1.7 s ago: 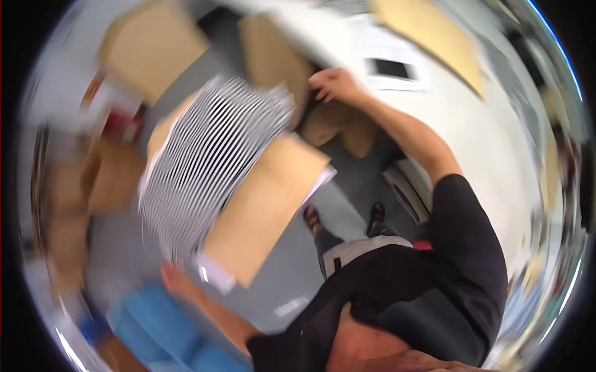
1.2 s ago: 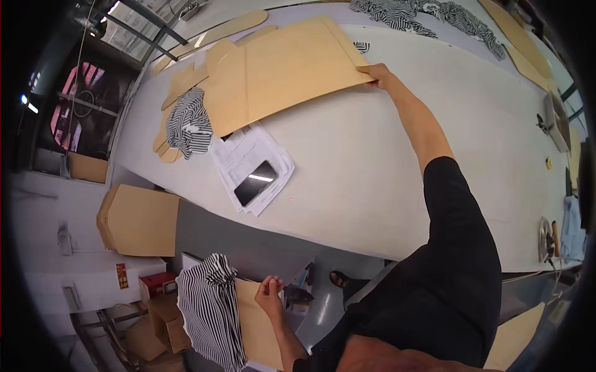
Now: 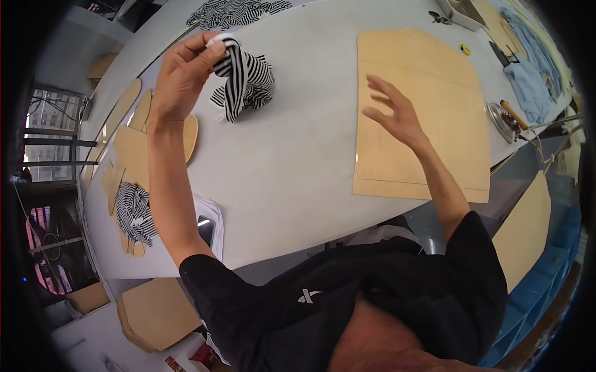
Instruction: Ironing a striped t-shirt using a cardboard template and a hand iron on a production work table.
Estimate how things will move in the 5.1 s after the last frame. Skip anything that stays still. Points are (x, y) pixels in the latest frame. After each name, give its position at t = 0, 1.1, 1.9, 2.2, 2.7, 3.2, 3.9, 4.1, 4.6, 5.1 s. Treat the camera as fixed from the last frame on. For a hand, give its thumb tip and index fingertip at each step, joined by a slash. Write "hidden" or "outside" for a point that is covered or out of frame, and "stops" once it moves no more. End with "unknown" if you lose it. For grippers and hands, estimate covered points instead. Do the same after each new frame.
large torso-shaped cardboard template: (421, 121) (421, 121) (421, 121) (421, 121) (421, 121) (404, 168) (396, 126) stops
black-and-white striped t-shirt: (242, 79) (369, 11) (415, 93) (415, 86) (422, 113) (392, 182) (381, 131) (384, 134) (377, 114) (386, 112)
left hand: (219, 48)/(233, 42) outside (357, 119)/(352, 116) (425, 118)/(431, 98) (341, 155)/(335, 152) (370, 237)/(364, 222) (303, 235)/(295, 228) (317, 234)/(315, 236) (271, 156)/(275, 151) (324, 19)/(316, 26)
right hand: (363, 114)/(364, 83) outside (448, 142)/(449, 141) (459, 119)/(458, 121) (479, 164)/(477, 164) (446, 193)/(440, 185) (473, 126)/(475, 126) (475, 141)/(477, 146) (473, 94)/(469, 109) outside

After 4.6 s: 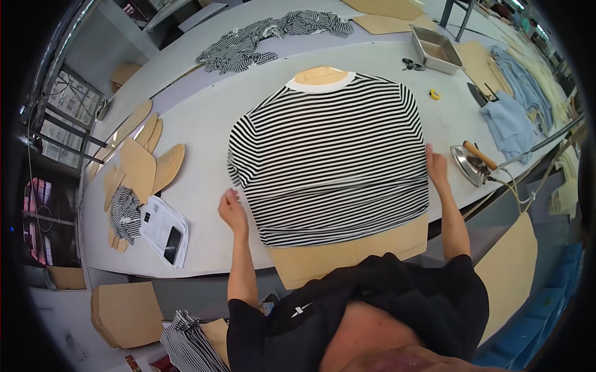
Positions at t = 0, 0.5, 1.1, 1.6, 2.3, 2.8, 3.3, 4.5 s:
large torso-shaped cardboard template: (335, 177) (335, 177) (335, 177) (335, 177) (320, 197) (356, 235) (355, 228) (351, 240)
black-and-white striped t-shirt: (333, 163) (327, 163) (322, 153) (325, 150) (316, 188) (355, 226) (354, 219) (346, 238)
left hand: (227, 186)/(233, 183) (264, 82)/(263, 87) (219, 115)/(224, 123) (240, 187)/(251, 190) (250, 236)/(257, 236) (290, 284)/(293, 287) (301, 283)/(307, 283) (347, 303)/(346, 297)
right hand: (431, 141)/(428, 156) (354, 43)/(365, 51) (415, 52)/(415, 54) (445, 97)/(432, 101) (414, 162)/(414, 162) (429, 243)/(431, 253) (439, 164)/(433, 167) (372, 282)/(368, 280)

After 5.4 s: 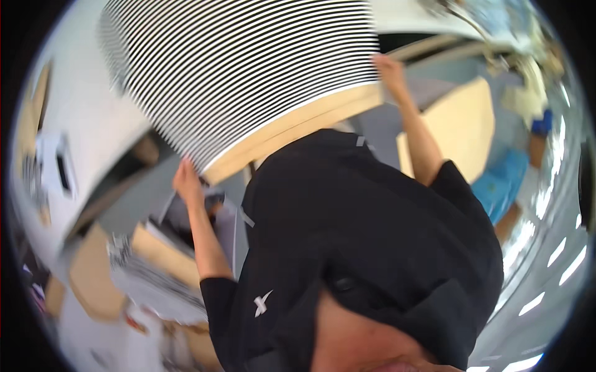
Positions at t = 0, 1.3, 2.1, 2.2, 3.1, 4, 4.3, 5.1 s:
large torso-shaped cardboard template: (256, 70) (248, 9) (228, 20) (246, 5) outside stops
black-and-white striped t-shirt: (251, 60) (236, 1) (222, 8) outside outside outside outside outside
left hand: (191, 160)/(197, 158) (159, 99)/(166, 102) (152, 126)/(154, 129) (159, 121)/(160, 124) outside (106, 13)/(104, 19) outside outside
right hand: (381, 64)/(376, 63) (384, 8)/(382, 18) (378, 29)/(381, 34) (382, 33)/(389, 38) outside outside outside unknown

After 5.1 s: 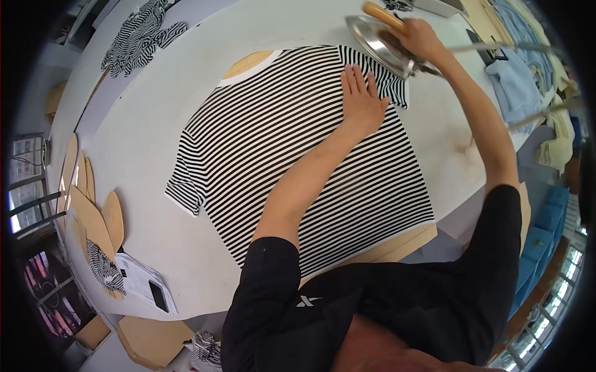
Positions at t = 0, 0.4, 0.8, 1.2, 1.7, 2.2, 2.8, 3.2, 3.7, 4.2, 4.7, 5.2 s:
black-and-white striped t-shirt: (309, 160) (290, 171) (293, 179) (301, 176) (299, 170) (292, 176) (300, 178) (307, 183) (312, 190) (315, 198) (313, 202) (315, 207)
steel iron with wooden handle: (384, 42) (276, 66) (200, 120) (219, 156) (310, 59) (236, 185) (307, 176) (346, 171) (341, 217) (298, 261) (428, 208) (372, 244)
left hand: (383, 97)/(366, 73) (222, 121)/(218, 117) (174, 176)/(178, 181) (174, 177)/(172, 181) (170, 178)/(169, 179) (348, 233)/(351, 225) (347, 250)/(358, 243) (349, 259)/(361, 247) (342, 278)/(342, 263) (346, 282)/(340, 272) (424, 242)/(424, 227) (375, 276)/(366, 268)
right hand: (395, 35)/(408, 36) (282, 42)/(296, 36) (204, 98)/(214, 87) (222, 141)/(225, 128) (311, 40)/(322, 36) (234, 167)/(235, 163) (307, 160)/(313, 153) (344, 154)/(348, 146) (343, 187)/(357, 176) (293, 249)/(293, 239) (419, 179)/(420, 167) (367, 223)/(376, 209)

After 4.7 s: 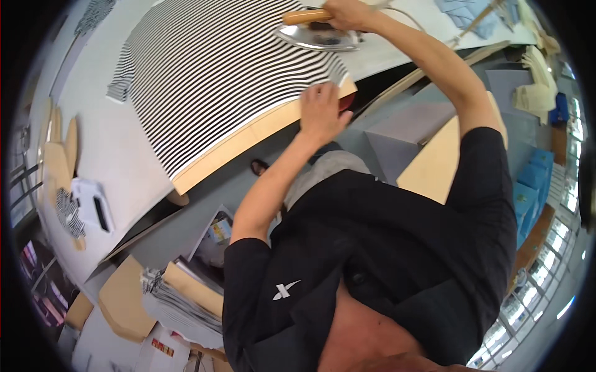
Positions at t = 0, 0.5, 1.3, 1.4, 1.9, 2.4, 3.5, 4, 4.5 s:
steel iron with wooden handle: (317, 33) (263, 79) (175, 152) (192, 143) (328, 38) (313, 58) (180, 132) (276, 101) (351, 43)
left hand: (350, 108)/(342, 85) (290, 146)/(275, 132) (189, 181)/(183, 175) (176, 181)/(168, 174) (344, 95)/(329, 68) (335, 122)/(324, 97) (218, 173)/(195, 158) (198, 196)/(200, 194) (354, 104)/(341, 77)
right hand: (315, 25)/(319, 19) (265, 73)/(274, 60) (178, 145)/(174, 133) (198, 137)/(194, 125) (334, 32)/(342, 26) (314, 51)/(322, 43) (181, 126)/(185, 109) (297, 88)/(287, 85) (366, 39)/(369, 33)

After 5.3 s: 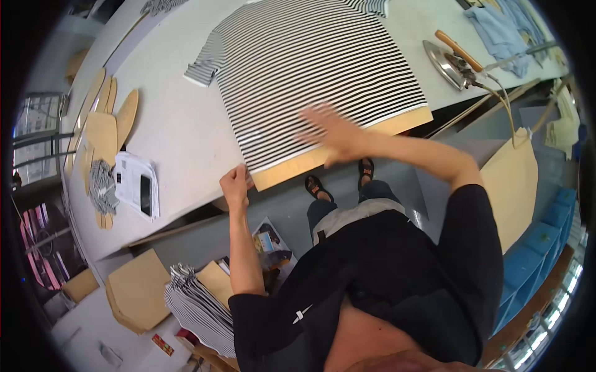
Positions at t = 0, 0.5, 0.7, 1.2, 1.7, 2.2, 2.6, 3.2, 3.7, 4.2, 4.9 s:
large torso-shaped cardboard template: (312, 84) (307, 49) outside (341, 46) (328, 87) (323, 81) stops
black-and-white striped t-shirt: (309, 76) (310, 38) outside (341, 34) (324, 75) (326, 69) (320, 77) (323, 74) (322, 75) (318, 77) (324, 78)
steel iron with wooden handle: (451, 62) (451, 62) (451, 62) (451, 62) (451, 62) (451, 62) (451, 62) (451, 62) (451, 40) outside outside
left hand: (245, 168)/(249, 168) (258, 119)/(283, 94) (392, 81)/(404, 75) (269, 166)/(281, 169) (270, 174)/(275, 177) (229, 91)/(230, 93) (198, 84)/(198, 87) (383, 15)/(367, 3) (412, 23)/(397, 10) (417, 24)/(403, 10) (234, 49)/(221, 47)
right hand: (334, 152)/(306, 128) (365, 128)/(346, 110) (447, 53)/(463, 0) (460, 128)/(453, 116) (425, 126)/(413, 129) (410, 14)/(410, 10) (404, 13)/(407, 13) (441, 18)/(436, 13) (462, 38)/(467, 39) outside outside

